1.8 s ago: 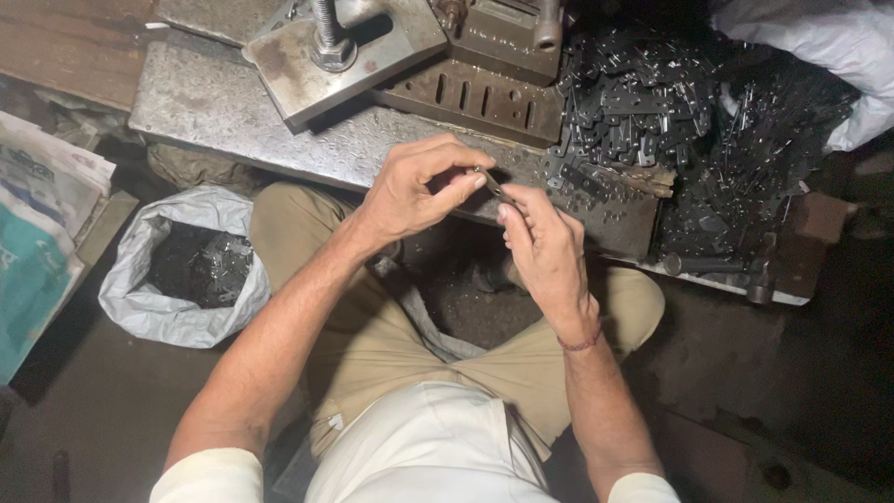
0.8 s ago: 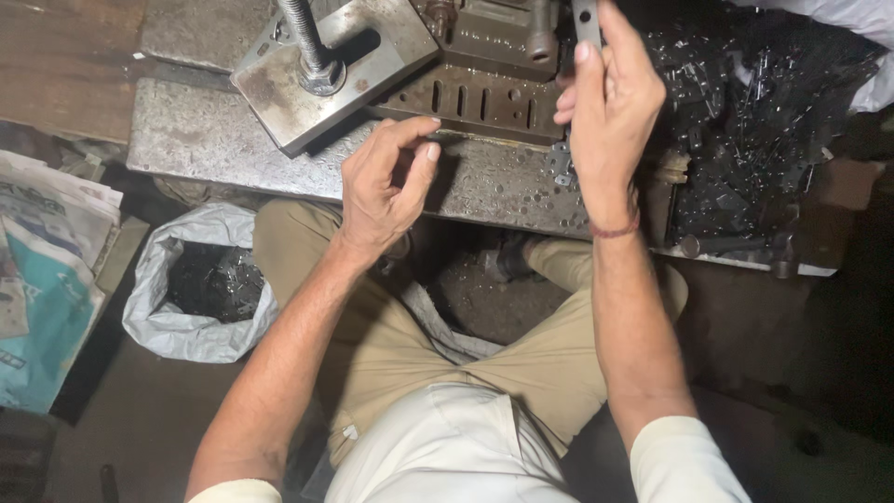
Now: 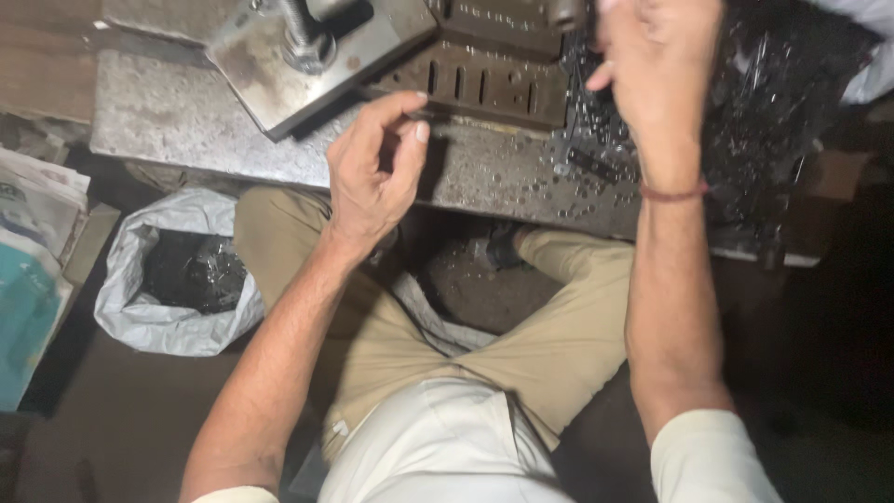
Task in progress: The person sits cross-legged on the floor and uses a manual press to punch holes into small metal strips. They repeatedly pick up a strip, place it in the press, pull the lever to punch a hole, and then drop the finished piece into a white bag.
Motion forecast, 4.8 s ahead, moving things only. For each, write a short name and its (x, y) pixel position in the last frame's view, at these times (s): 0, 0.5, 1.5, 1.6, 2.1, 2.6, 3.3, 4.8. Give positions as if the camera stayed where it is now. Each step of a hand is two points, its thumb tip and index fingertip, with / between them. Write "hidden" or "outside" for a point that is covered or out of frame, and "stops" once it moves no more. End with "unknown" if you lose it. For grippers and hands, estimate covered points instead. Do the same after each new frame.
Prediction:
metal strip with holes: hidden hidden hidden hidden (545, 105) (518, 71) outside hidden
left hand: (421, 127)/(415, 97) (420, 129)/(410, 94) (427, 129)/(424, 105) (427, 126)/(424, 105) (447, 129)/(438, 89) (485, 98)/(459, 39) (477, 97)/(485, 57) (465, 125)/(450, 94)
right hand: outside/(597, 14) outside (617, 2)/(614, 5) outside (587, 105)/(576, 94) (559, 88)/(577, 73) (555, 2)/(570, 12) (616, 171)/(642, 149)

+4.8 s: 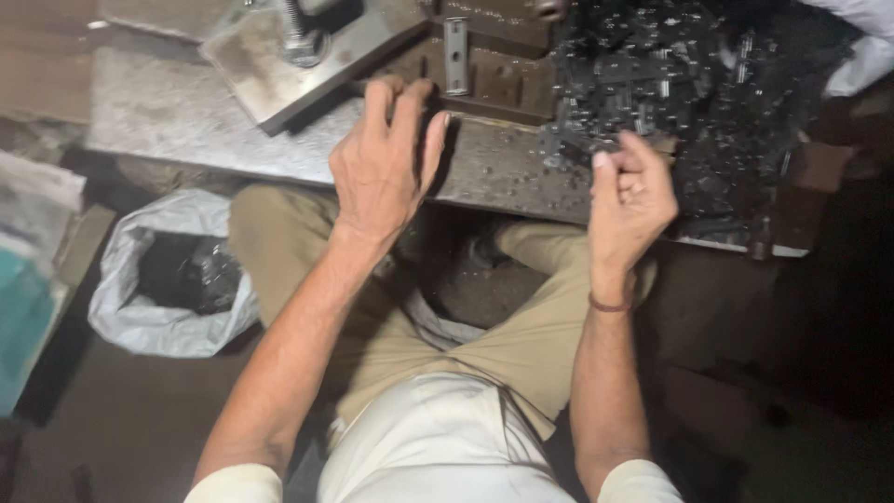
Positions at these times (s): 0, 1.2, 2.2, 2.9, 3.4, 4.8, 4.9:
metal strip with holes and bent ends: (457, 56) (240, 251) hidden hidden hidden hidden hidden
metal strip with holes: (584, 156) (558, 152) (491, 143) hidden hidden outside outside
left hand: (442, 118)/(424, 86) (247, 271)/(248, 267) (484, 151)/(489, 124) (473, 92)/(449, 54) (444, 62)/(434, 38) (464, 62)/(459, 27) (462, 65)/(457, 32)
right hand: (602, 157)/(627, 132) (559, 151)/(567, 137) (506, 161)/(511, 130) (599, 14)/outside outside/(602, 11) outside outside

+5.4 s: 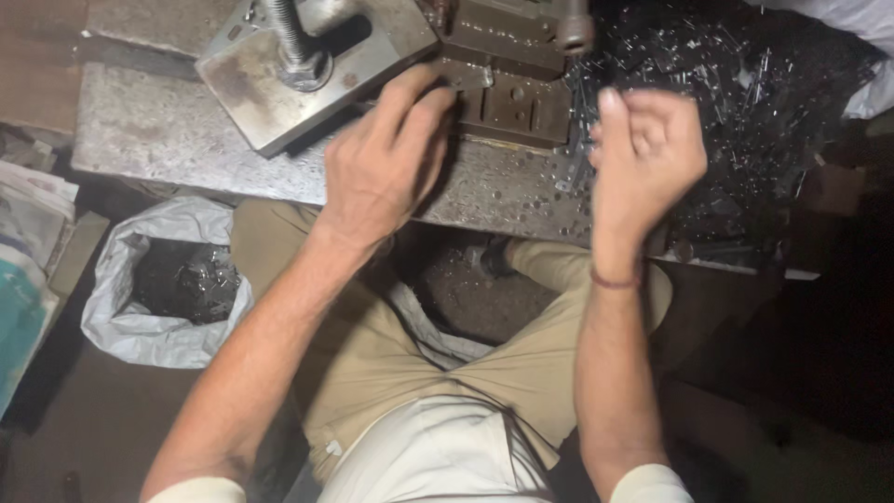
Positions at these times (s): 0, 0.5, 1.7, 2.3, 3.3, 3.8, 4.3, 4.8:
metal strip with holes: hidden (461, 105) (169, 284) hidden hidden hidden hidden hidden
metal strip with holes: hidden hidden (579, 171) (570, 173) (571, 169) (560, 164) (549, 156) (538, 112)
left hand: (446, 114)/(448, 85) (440, 136)/(458, 101) (181, 287)/(146, 275) (518, 206)/(518, 172) (539, 153)/(541, 138) (525, 148)/(537, 130) (533, 138)/(538, 116) (482, 111)/(482, 85)
right hand: (611, 96)/(627, 101) (612, 192)/(625, 170) (581, 173)/(588, 174) (583, 193)/(586, 186) (586, 192)/(597, 187) (583, 180)/(579, 147) (552, 168)/(551, 150) outside/(580, 15)

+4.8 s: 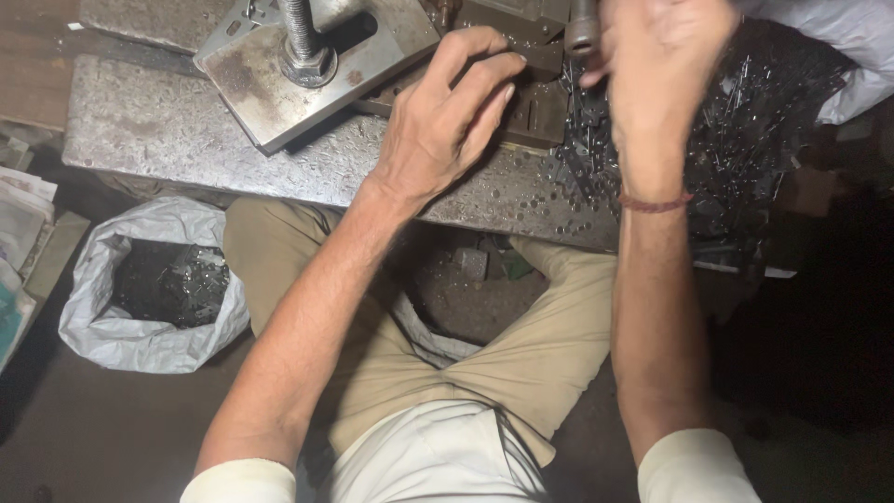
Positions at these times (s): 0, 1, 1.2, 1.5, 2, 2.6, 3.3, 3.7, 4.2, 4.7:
metal strip with holes: hidden hidden hidden hidden hidden hidden (469, 92) (475, 138) hidden hidden
metal strip with holes: (553, 96) (531, 26) outside outside outside outside hidden hidden hidden hidden
metal strip with holes: hidden hidden hidden hidden hidden hidden hidden (561, 182) (590, 206) (506, 223)
left hand: (507, 90)/(511, 62) (485, 91)/(487, 63) (488, 104)/(496, 74) (493, 106)/(504, 71) (492, 90)/(505, 54) (479, 87)/(487, 58) (426, 131)/(455, 87) (449, 147)/(465, 133) (196, 272)/(187, 262) (377, 255)/(366, 214)
right hand: outside/(592, 8) (570, 55)/(598, 46) (546, 16)/(565, 17) outside outside/(544, 9) outside/(547, 21) (599, 183)/(611, 167) (569, 204)/(577, 195) (609, 215)/(614, 212) (533, 239)/(538, 224)

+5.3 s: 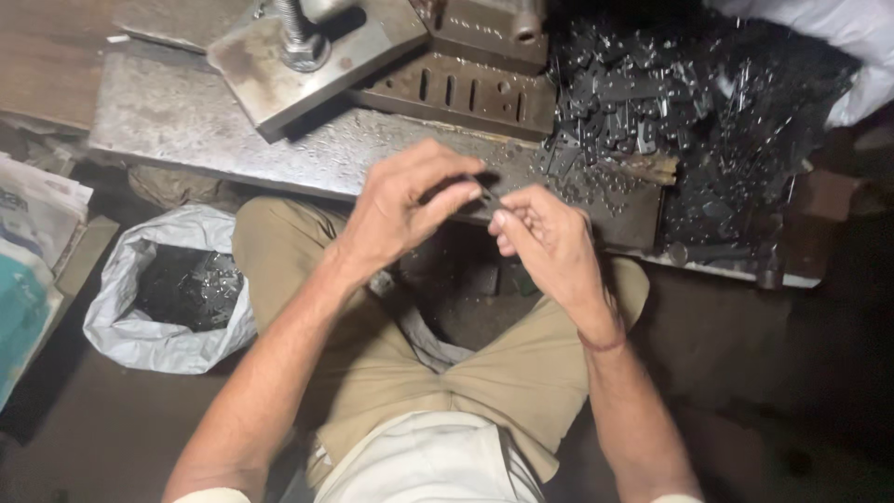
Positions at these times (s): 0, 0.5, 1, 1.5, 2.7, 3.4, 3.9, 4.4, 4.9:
metal strip with holes: hidden hidden hidden hidden hidden hidden (470, 81) (485, 143) (467, 121)
metal strip with holes: (487, 194) (606, 24) (567, 5) outside outside outside hidden hidden hidden
left hand: (475, 195)/(478, 169) (493, 89)/(485, 32) (481, 67)/(483, 11) (472, 59)/(467, 20) (477, 83)/(488, 42) (464, 72)/(477, 30) (410, 111)/(435, 77) (434, 170)/(440, 145) (477, 172)/(478, 152)
right hand: (501, 217)/(500, 211) (604, 34)/(607, 35) outside (565, 25)/(574, 26) outside (577, 28)/(590, 13) (609, 162)/(619, 141) (587, 174)/(594, 170) (606, 188)/(605, 191)

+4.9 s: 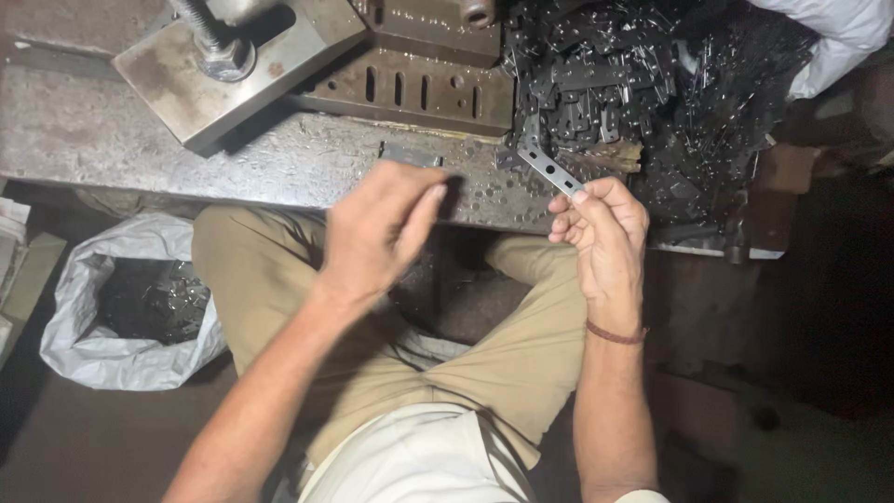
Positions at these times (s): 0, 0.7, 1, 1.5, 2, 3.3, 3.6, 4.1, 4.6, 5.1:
metal strip with holes: (550, 169) (514, 154) (568, 10) outside outside (485, 103) outside outside hidden hidden
left hand: (438, 192)/(438, 171) (499, 157)/(497, 119) (418, 57)/(402, 19) (435, 51)/(425, 9) (417, 58)/(404, 19) (454, 111)/(455, 73) (440, 107)/(440, 63) (436, 108)/(440, 64) (421, 98)/(423, 61) (417, 109)/(445, 60)
right hand: (580, 194)/(579, 196) (530, 177)/(519, 164) (568, 51)/(572, 16) outside outside (509, 109)/(511, 81) (521, 15)/(545, 12) outside outside/(512, 4) (575, 170)/(585, 145)

